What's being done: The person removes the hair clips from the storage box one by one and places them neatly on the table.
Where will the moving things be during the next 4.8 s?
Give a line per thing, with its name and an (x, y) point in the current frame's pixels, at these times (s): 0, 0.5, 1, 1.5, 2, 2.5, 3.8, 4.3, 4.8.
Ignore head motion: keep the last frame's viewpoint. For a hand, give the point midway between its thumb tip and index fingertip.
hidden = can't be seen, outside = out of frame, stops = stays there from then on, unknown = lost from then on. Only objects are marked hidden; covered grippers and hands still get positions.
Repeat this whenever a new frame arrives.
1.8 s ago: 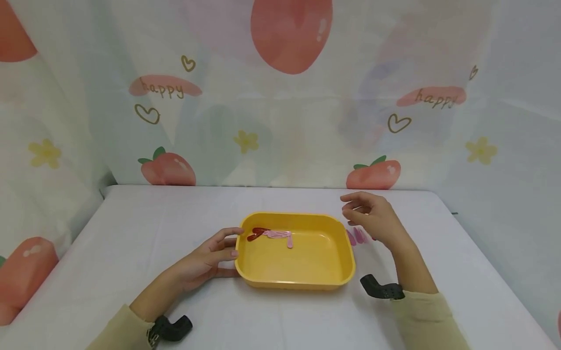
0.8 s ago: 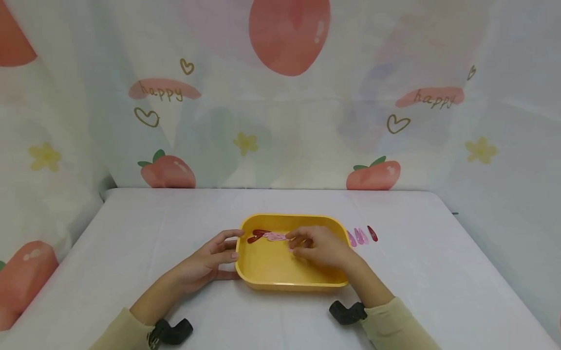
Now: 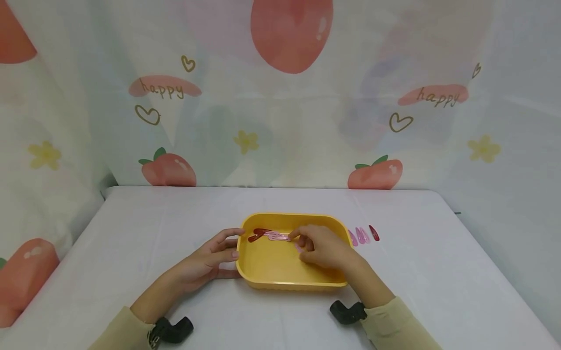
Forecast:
pink hair clip: (299, 248) (297, 249) (297, 246) (297, 242) (306, 233) (327, 219) (367, 209) (372, 210) (377, 214)
right hand: (305, 247) (303, 248) (304, 249) (302, 241) (309, 229) (336, 208) (374, 198) (379, 198) (384, 203)

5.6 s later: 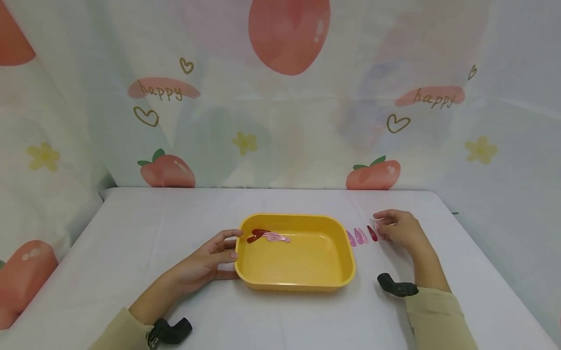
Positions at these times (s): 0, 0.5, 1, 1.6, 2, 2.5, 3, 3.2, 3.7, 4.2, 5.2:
pink hair clip: (280, 236) (280, 236) (280, 236) (280, 236) (286, 238) (293, 241) (299, 244) (299, 243) (302, 241) (308, 234) (355, 209)
red hair clip: (253, 238) (253, 238) (253, 238) (253, 238) (253, 238) (282, 247) (285, 241) stops
red hair clip: (260, 232) (260, 232) (260, 232) (260, 232) (259, 231) (277, 236) stops
right hand: (383, 221) (373, 210) (326, 214) (285, 242) (266, 248) (298, 250) (312, 243) (310, 244) (307, 237) (312, 233) (363, 207)

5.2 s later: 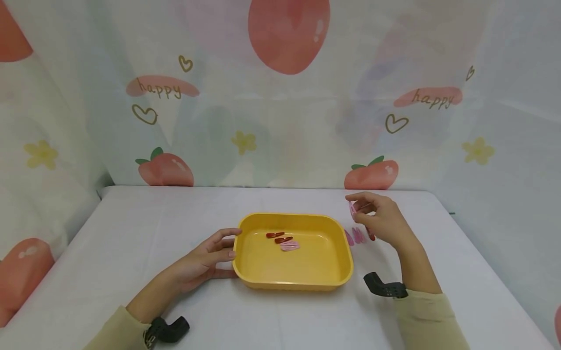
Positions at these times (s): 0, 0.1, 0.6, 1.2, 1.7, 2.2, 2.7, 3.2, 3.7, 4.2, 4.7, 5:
pink hair clip: (353, 209) (357, 209) (372, 216) (380, 230) stops
pink hair clip: (288, 244) (288, 244) (288, 244) (288, 244) (288, 244) (288, 244) (288, 244) (288, 244) (292, 246) (294, 245) (296, 241) (307, 229)
right hand: (361, 207) (364, 207) (380, 212) (387, 224) (388, 222) (362, 208) (320, 223) (300, 244) (300, 248) (301, 250) (301, 239) (311, 227)

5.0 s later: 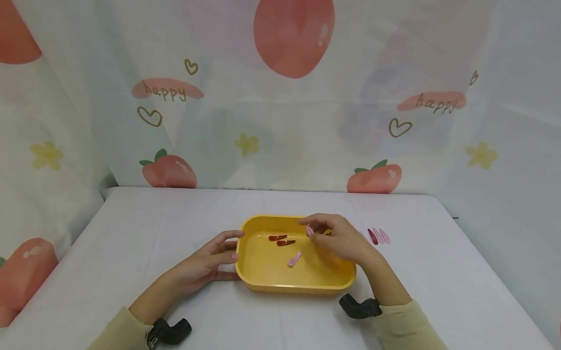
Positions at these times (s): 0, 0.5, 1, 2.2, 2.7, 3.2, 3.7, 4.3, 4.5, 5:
pink hair clip: (310, 231) (342, 214) (369, 211) (391, 230) (390, 235) stops
right hand: (314, 230) (347, 211) (374, 204) (398, 221) (396, 227) (372, 211) (319, 225) (299, 249) (297, 253) (303, 261)

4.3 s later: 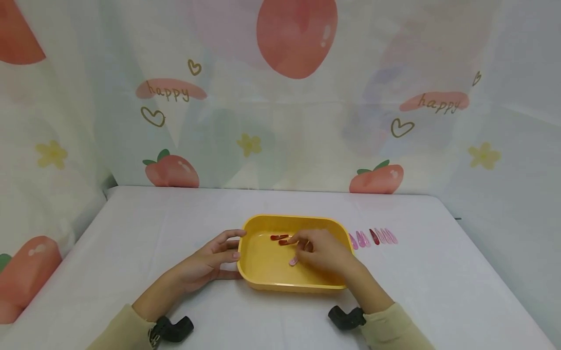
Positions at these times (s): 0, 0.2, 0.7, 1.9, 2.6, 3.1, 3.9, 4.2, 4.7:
pink hair clip: (295, 261) (296, 256) hidden (301, 234) (329, 217) (350, 207) (384, 206) (393, 209) (401, 227)
right hand: (303, 249) (300, 253) (306, 261) (306, 235) (334, 214) (356, 204) (391, 201) (401, 204) (406, 219)

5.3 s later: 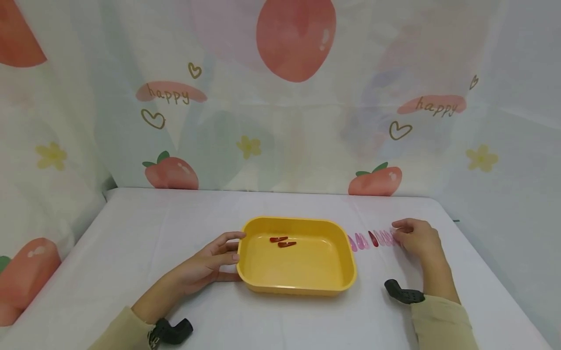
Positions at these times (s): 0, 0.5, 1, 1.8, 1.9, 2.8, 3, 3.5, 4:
red hair clip: (287, 244) (287, 244) (287, 244) (287, 250) (289, 254) (293, 251) (292, 251) (301, 241) (324, 221)
right hand: (401, 229) (362, 209) (311, 227) (296, 251) (296, 253) (301, 251) (300, 247) (306, 238) (332, 220)

